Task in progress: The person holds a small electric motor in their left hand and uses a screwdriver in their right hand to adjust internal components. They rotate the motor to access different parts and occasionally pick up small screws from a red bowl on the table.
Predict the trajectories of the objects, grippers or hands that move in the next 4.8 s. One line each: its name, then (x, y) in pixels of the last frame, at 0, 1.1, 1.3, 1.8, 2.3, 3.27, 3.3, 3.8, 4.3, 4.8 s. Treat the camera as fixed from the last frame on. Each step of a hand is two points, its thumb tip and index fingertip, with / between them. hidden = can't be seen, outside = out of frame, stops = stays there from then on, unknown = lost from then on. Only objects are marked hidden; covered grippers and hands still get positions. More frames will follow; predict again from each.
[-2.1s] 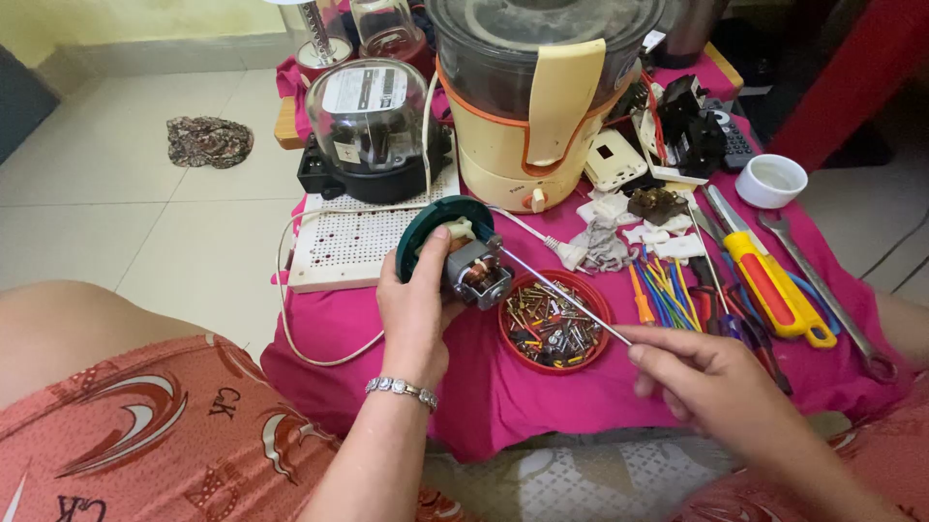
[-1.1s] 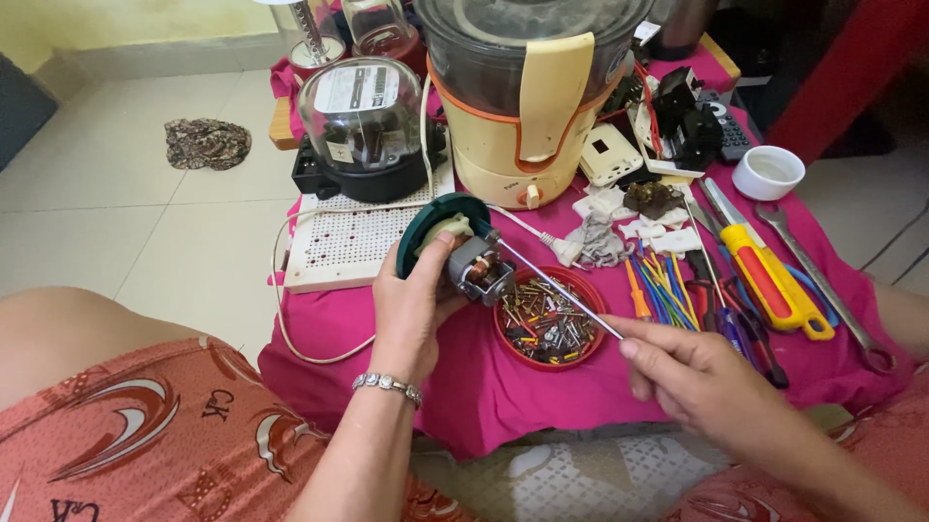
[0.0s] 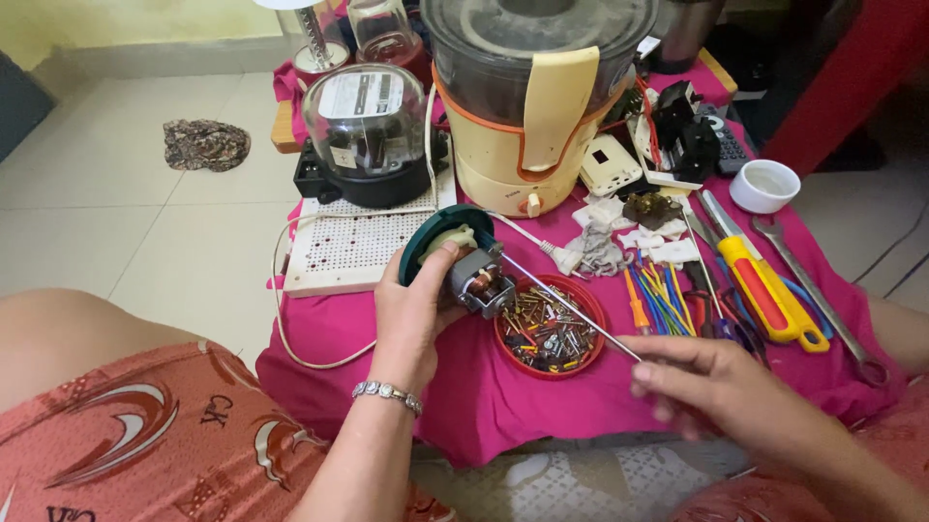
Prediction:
long screwdriver with red handle: (613, 339) (578, 279) (597, 282) (610, 292) (602, 305) (595, 295) (595, 296) (596, 295) (602, 302) (610, 289)
left hand: (446, 252)/(443, 239) (451, 235)/(428, 232) (456, 235)/(427, 230) (446, 248)/(431, 238) stops
right hand: (644, 373)/(619, 352) (565, 304)/(572, 276) (615, 301)/(598, 284) (629, 312)/(614, 300) (623, 313)/(600, 319) (614, 300)/(593, 314) (613, 300)/(592, 314) (611, 302)/(584, 312) (619, 314)/(614, 340) (622, 309)/(614, 292)

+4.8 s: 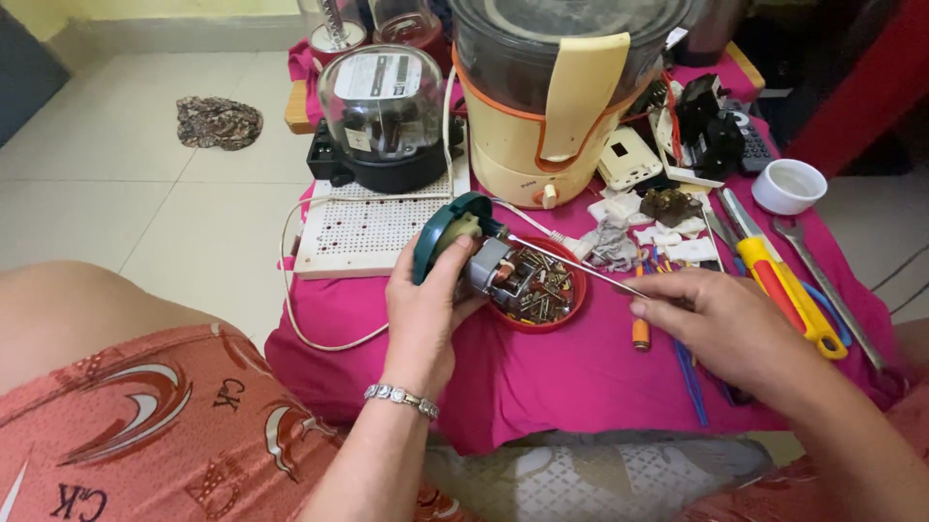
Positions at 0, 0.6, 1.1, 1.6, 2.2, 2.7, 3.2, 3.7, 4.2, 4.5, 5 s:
right hand: (641, 311)/(632, 293) (640, 319)/(623, 315) (648, 315)/(617, 304) (649, 322)/(625, 307) (653, 319)/(633, 299) (649, 323)/(629, 291) (642, 326)/(627, 297) (639, 334)/(625, 299) (637, 307)/(619, 319) (631, 319)/(624, 320) (626, 303)/(617, 304)

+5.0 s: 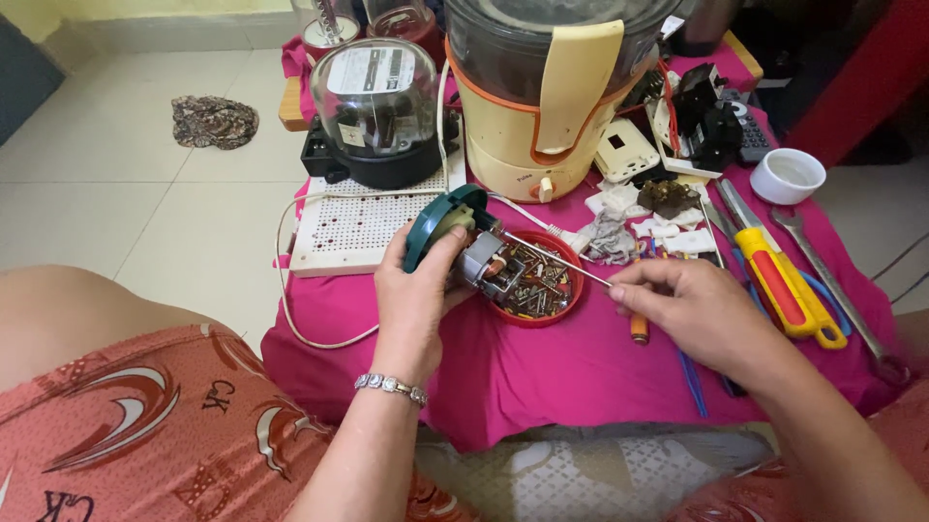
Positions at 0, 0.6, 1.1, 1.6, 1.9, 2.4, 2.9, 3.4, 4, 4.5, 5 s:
small electric motor with dark green cover: (463, 244) (465, 244) (468, 243) (473, 245) (484, 250) (485, 252) (489, 257) stops
long screwdriver with red handle: (611, 286) (604, 288) (609, 285) (618, 268) (577, 242) (573, 236) (570, 246) (572, 246) stops
left hand: (455, 237)/(439, 218) (465, 227)/(433, 214) (467, 226)/(437, 214) (477, 231)/(442, 213) (485, 235)/(456, 213) (489, 236)/(457, 214) (491, 240)/(459, 215) (496, 241)/(465, 216) stops
right hand: (620, 295)/(611, 297) (617, 307)/(603, 297) (613, 301)/(602, 292) (581, 276)/(579, 294) (544, 243)/(541, 261) (533, 244)/(529, 246) (539, 253)/(536, 261) (543, 247)/(539, 260) (535, 256)/(531, 264) (532, 252)/(532, 254) (539, 269)/(544, 256)

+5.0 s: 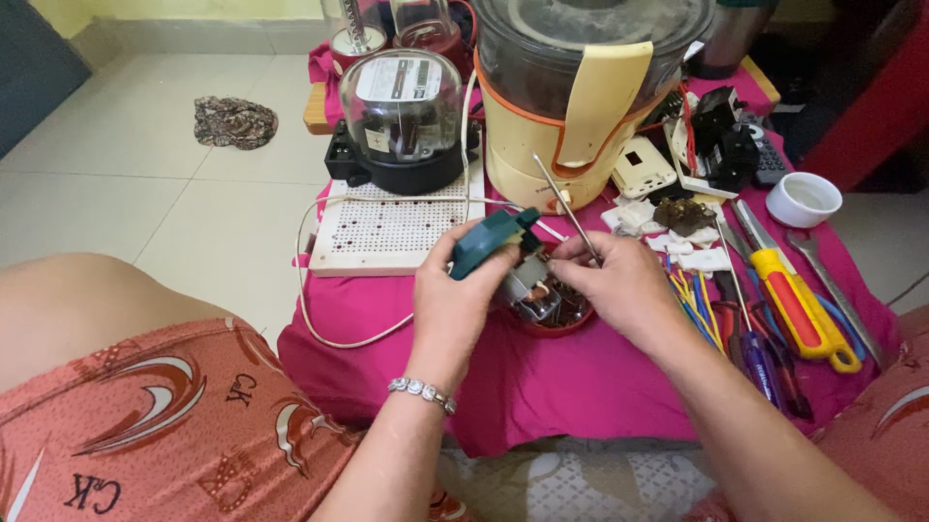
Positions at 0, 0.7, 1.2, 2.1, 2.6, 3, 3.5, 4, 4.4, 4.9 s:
small electric motor with dark green cover: (509, 264) (479, 247) (491, 244) (498, 232) (473, 251) (444, 248) (431, 241) (418, 236) stops
long screwdriver with red handle: (595, 257) (605, 257) (577, 264) (578, 279) (554, 306) (592, 278) (623, 300) (615, 295) (606, 282) (596, 279)
left hand: (522, 250)/(486, 223) (488, 233)/(453, 217) (482, 231)/(459, 214) (490, 230)/(448, 216) (451, 237)/(453, 246) (414, 222)/(431, 238) (422, 223)/(406, 231) (417, 226)/(395, 226) (425, 226)/(388, 230) (411, 225)/(389, 230)
right hand: (555, 277)/(560, 264) (577, 266)/(573, 256) (525, 259)/(538, 250) (533, 235)/(529, 263) (502, 254)/(501, 296) (572, 292)/(555, 276) (640, 336)/(615, 322) (641, 300)/(611, 290) (634, 313)/(607, 284) (638, 298)/(603, 284)

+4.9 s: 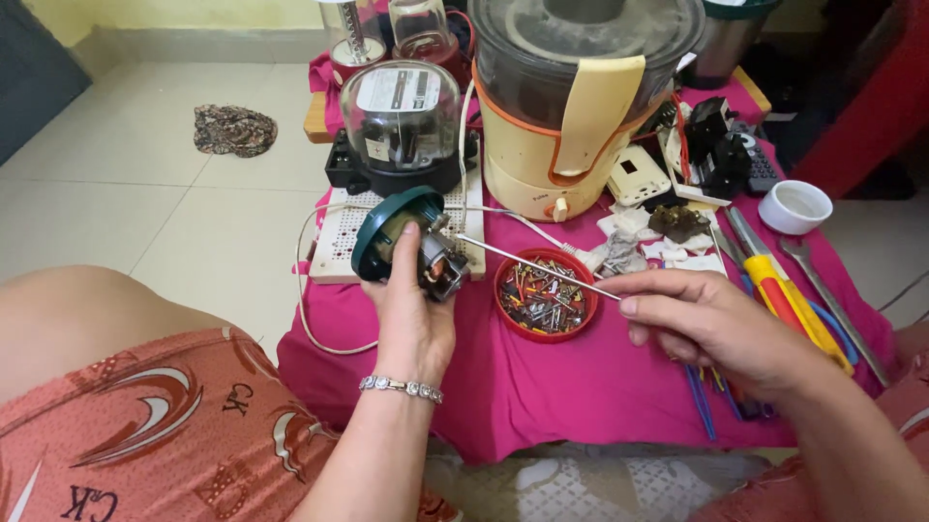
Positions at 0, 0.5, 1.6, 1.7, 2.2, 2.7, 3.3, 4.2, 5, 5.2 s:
long screwdriver with red handle: (592, 289) (579, 287) (571, 285) (568, 290) (563, 305) (567, 301) (573, 303) (572, 298) (579, 290) (581, 294)
left hand: (410, 235)/(388, 240) (410, 236)/(387, 244) (407, 232)/(390, 238) (407, 234)/(391, 239) (407, 233)/(386, 240) (410, 234)/(379, 244) (412, 236)/(382, 243) (414, 235)/(384, 240) (421, 221)/(377, 246) (423, 235)/(389, 239)
right hand: (634, 307)/(599, 294) (609, 304)/(581, 287) (606, 299)/(573, 287) (601, 301)/(560, 291) (587, 330)/(558, 308) (597, 318)/(565, 303) (608, 314)/(578, 334) (607, 319)/(594, 322) (607, 315)/(601, 295) (616, 301)/(601, 342)

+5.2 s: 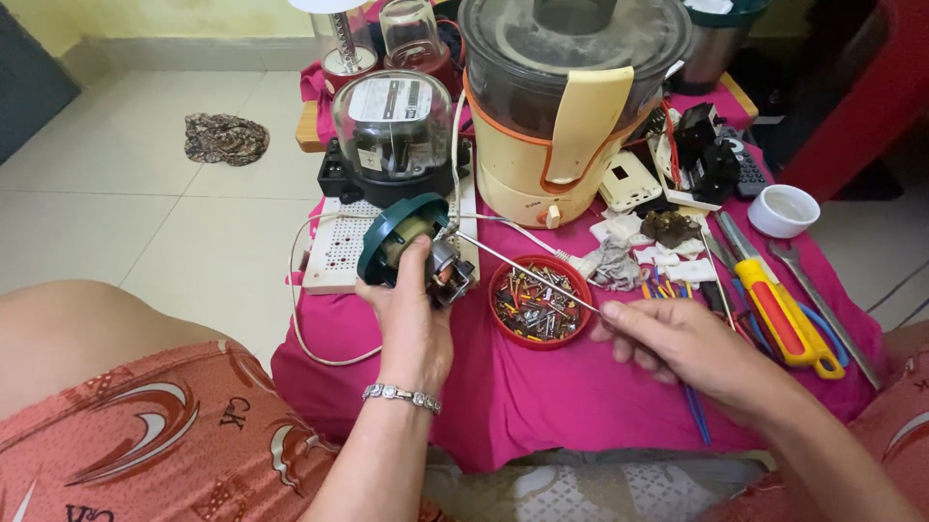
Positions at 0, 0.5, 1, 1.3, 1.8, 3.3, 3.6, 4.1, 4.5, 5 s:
small electric motor with dark green cover: (418, 251) (419, 252) (424, 256) (419, 252) (424, 254) (441, 255) stops
long screwdriver with red handle: (578, 300) (580, 301) (584, 311) (579, 318) (584, 313) (589, 318) (587, 320) (588, 330) (586, 321) (589, 319)
left hand: (420, 243)/(386, 247) (423, 245)/(387, 250) (440, 234)/(385, 255) (424, 245)/(390, 247) (429, 245)/(393, 250) (448, 238)/(408, 247) (443, 235)/(404, 246) (441, 237)/(402, 248) (435, 243)/(406, 242) (446, 235)/(406, 250)
right hand: (612, 307)/(598, 348) (606, 324)/(596, 325) (606, 315)/(583, 319) (604, 339)/(580, 331) (605, 327)/(582, 325) (601, 326)/(582, 336) (591, 325)/(572, 322) (594, 339)/(570, 341) (591, 328)/(561, 315) (601, 326)/(591, 352)

